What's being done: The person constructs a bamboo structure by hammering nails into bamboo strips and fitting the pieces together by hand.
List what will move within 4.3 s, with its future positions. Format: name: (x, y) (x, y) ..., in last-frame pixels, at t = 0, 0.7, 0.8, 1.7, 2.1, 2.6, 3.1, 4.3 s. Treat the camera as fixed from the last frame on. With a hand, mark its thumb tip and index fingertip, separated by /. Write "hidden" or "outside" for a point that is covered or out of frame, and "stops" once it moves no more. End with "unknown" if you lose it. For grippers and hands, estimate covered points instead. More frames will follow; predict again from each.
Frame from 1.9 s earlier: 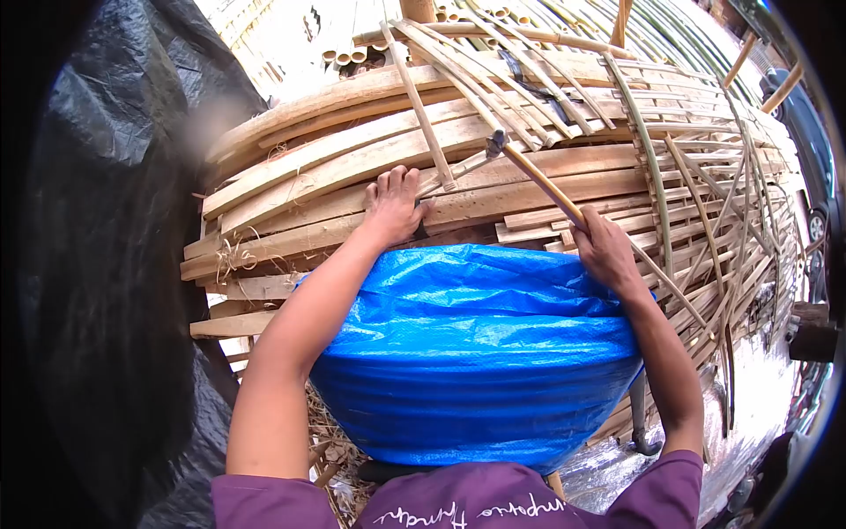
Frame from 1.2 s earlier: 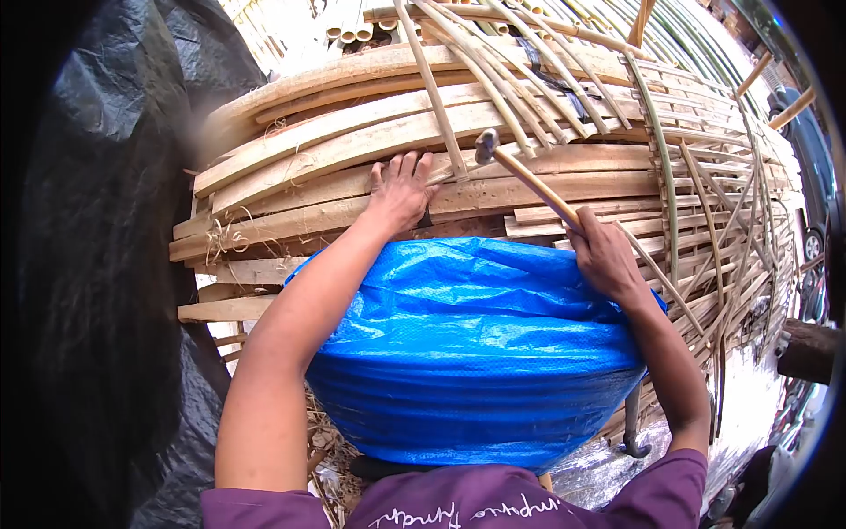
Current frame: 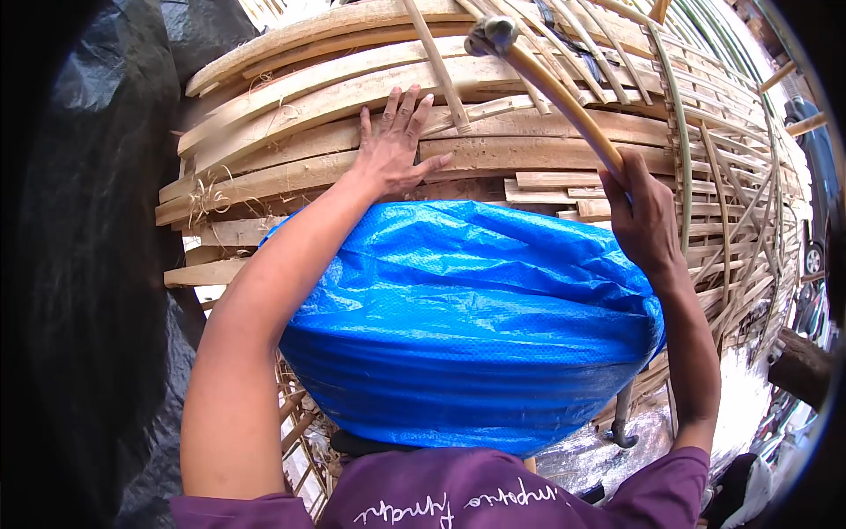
wooden-handled hammer: (566, 103) (543, 132) (534, 149) (587, 102) (547, 163) (547, 150) (583, 149) (593, 206)
bamboo frame with attached slats: (543, 103) (543, 103) (543, 103) (547, 103) (547, 102) (548, 101) (553, 97) (579, 87)
right hand: (605, 176)/(614, 170) (586, 192)/(596, 189) (581, 195)/(591, 192) (605, 169)/(623, 166) (595, 213)/(603, 209) (591, 200)/(600, 197) (616, 215)/(628, 214) (604, 239)/(612, 234)

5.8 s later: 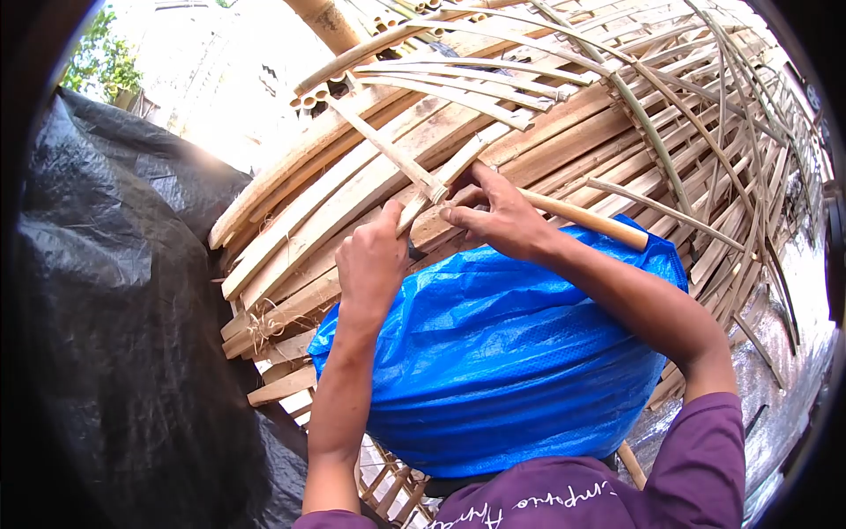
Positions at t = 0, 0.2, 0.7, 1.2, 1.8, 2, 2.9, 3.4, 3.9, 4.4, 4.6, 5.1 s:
bamboo frame with attached slats: (518, 123) (527, 130) (539, 147) (536, 142) (541, 145) (539, 143) (531, 136) (522, 119) (531, 131) (529, 124) (530, 123) (532, 133)
left hand: (402, 227)/(397, 212) (405, 235)/(401, 213) (411, 238)/(406, 218) (409, 236)/(404, 218) (405, 237)/(404, 221) (408, 234)/(402, 219) (421, 223)/(403, 222) (417, 224)/(401, 223) (424, 222)/(401, 226) (421, 219)/(399, 226) stops
right hand: (444, 208)/(448, 192) (453, 174)/(458, 196) (461, 181)/(478, 213) (464, 180)/(464, 202) (452, 185)/(470, 219) (455, 186)/(464, 212) (478, 189)/(474, 182) (470, 181)/(466, 171) (481, 182)/(470, 172) (469, 183)/(468, 176) stops

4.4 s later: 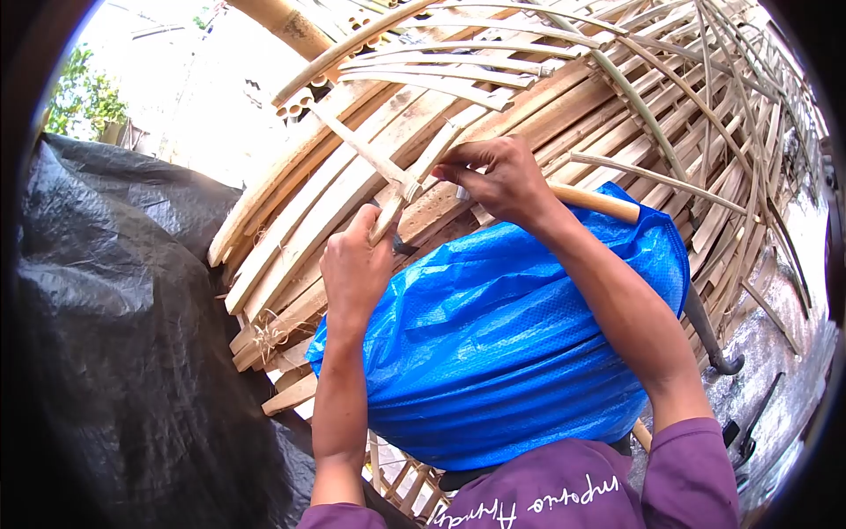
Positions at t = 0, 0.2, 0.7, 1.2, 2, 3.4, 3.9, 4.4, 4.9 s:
bamboo frame with attached slats: (496, 103) (497, 102) (501, 112) (498, 94) (499, 108) (506, 120) (506, 120) (511, 126) (503, 112)
left hand: (397, 215)/(378, 224) (398, 215)/(378, 223) (394, 219)/(377, 226) (390, 226)/(381, 219) (384, 243)/(380, 227) (387, 245)/(382, 230) (381, 238)/(377, 229) (381, 247)/(378, 227) (389, 240)/(383, 227)
right hand: (439, 172)/(438, 165) (438, 173)/(442, 164) (441, 174)/(438, 167) (441, 166)/(447, 165) (445, 175)/(442, 176) (447, 186)/(443, 185) (446, 185)/(440, 183) (447, 190)/(441, 188) (450, 174)/(449, 176)

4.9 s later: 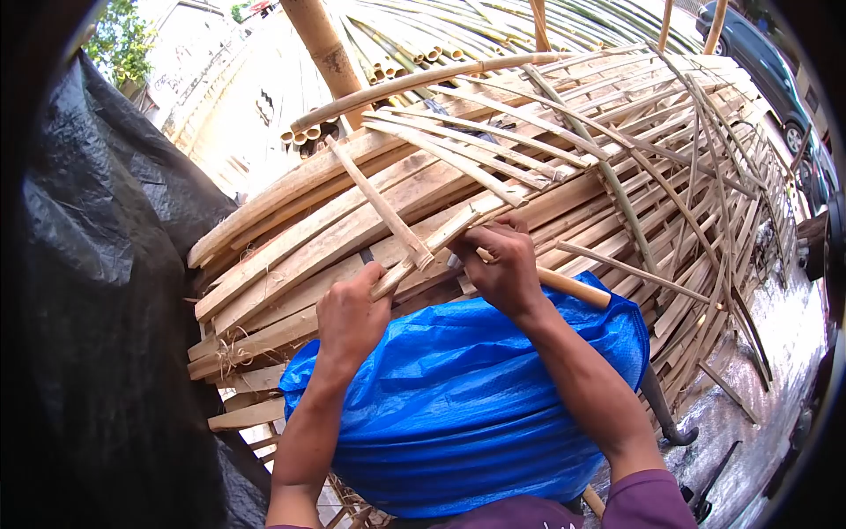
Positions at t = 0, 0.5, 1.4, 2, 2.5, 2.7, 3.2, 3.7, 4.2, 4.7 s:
wooden-handled hammer: (546, 276) (546, 276) (546, 276) (546, 276) (546, 276) (546, 276) (546, 276) (546, 276) (516, 263) (557, 281)
bamboo frame with attached slats: (513, 198) (514, 193) (494, 192) (433, 175) (431, 178) (433, 188) (493, 192) (507, 215) (491, 225) (497, 223)
left hand: (387, 291)/(383, 278) (387, 293)/(386, 277) (379, 277)/(370, 275) (374, 265)/(362, 275) (371, 265)/(360, 273) (381, 270)/(366, 278) (381, 280)/(367, 280) (390, 288)/(377, 284) (398, 278)/(374, 276) (396, 276)/(382, 270)
right hand: (457, 244)/(456, 245) (462, 242)/(456, 236) (473, 257)/(485, 251) (694, 454)/(693, 459) (716, 446)/(714, 453) (733, 414)/(733, 413) (521, 242)/(515, 243) (493, 218)/(473, 237) (530, 282)/(540, 266) (584, 282)/(598, 270)

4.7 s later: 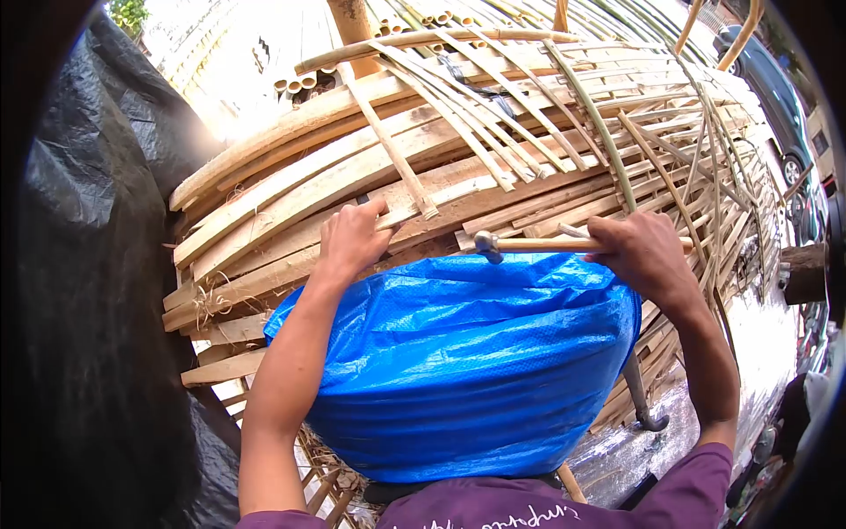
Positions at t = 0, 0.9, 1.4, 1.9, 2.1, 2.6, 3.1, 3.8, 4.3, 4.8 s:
wooden-handled hammer: (566, 245) (509, 223) (540, 230) (547, 230) (572, 213) (529, 229) (514, 232) (631, 193) (625, 224) (640, 236)
bamboo frame with attached slats: (506, 183) (505, 200) (509, 196) (516, 194) (518, 189) (526, 173) (519, 184) (509, 187) (511, 185) (512, 150)
left hand: (397, 224)/(381, 217) (398, 238)/(386, 224) (398, 243)/(389, 226) (406, 245)/(391, 230) (404, 238)/(385, 223) (395, 231)/(376, 216) (385, 229)/(373, 209) (391, 230)/(376, 211) (392, 229)/(378, 208) (404, 220)/(383, 209)
right hand: (592, 250)/(607, 240) (536, 251)/(551, 252) (547, 274)/(555, 273) (549, 277)/(559, 275) (558, 272)/(566, 273) (537, 270)/(548, 268) (524, 268)/(534, 262) (621, 239)/(627, 233) (638, 239)/(648, 231) (506, 181)/(496, 180)

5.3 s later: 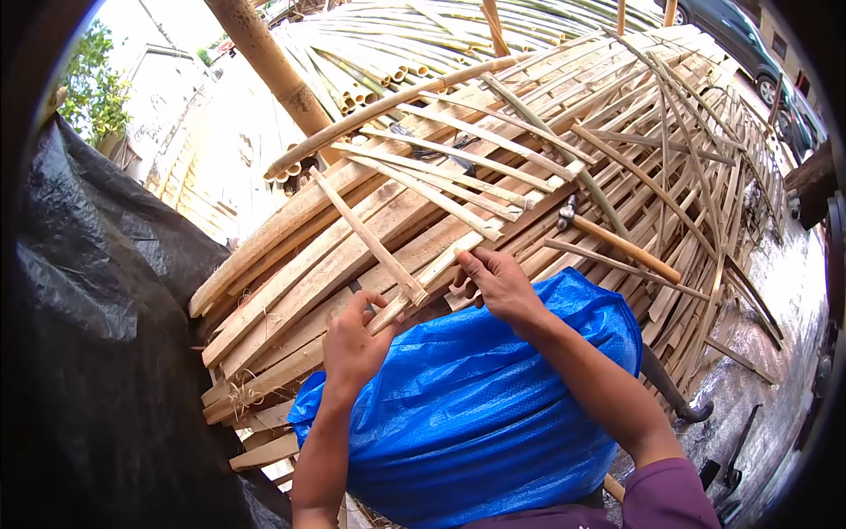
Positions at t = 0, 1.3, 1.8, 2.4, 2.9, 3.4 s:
bamboo frame with attached slats: (490, 233) (504, 221) (443, 177) (470, 184) (473, 192) (478, 191)
left hand: (398, 318)/(379, 308) (405, 319)/(384, 311) (388, 315)/(366, 305) (410, 316)/(394, 308) (421, 316)/(407, 309) (424, 318)/(410, 309)
right hand: (458, 252)/(456, 281) (466, 241)/(463, 271) (409, 202)/(392, 230) (449, 205)/(424, 217) (452, 214)/(437, 220) (457, 209)/(446, 219)

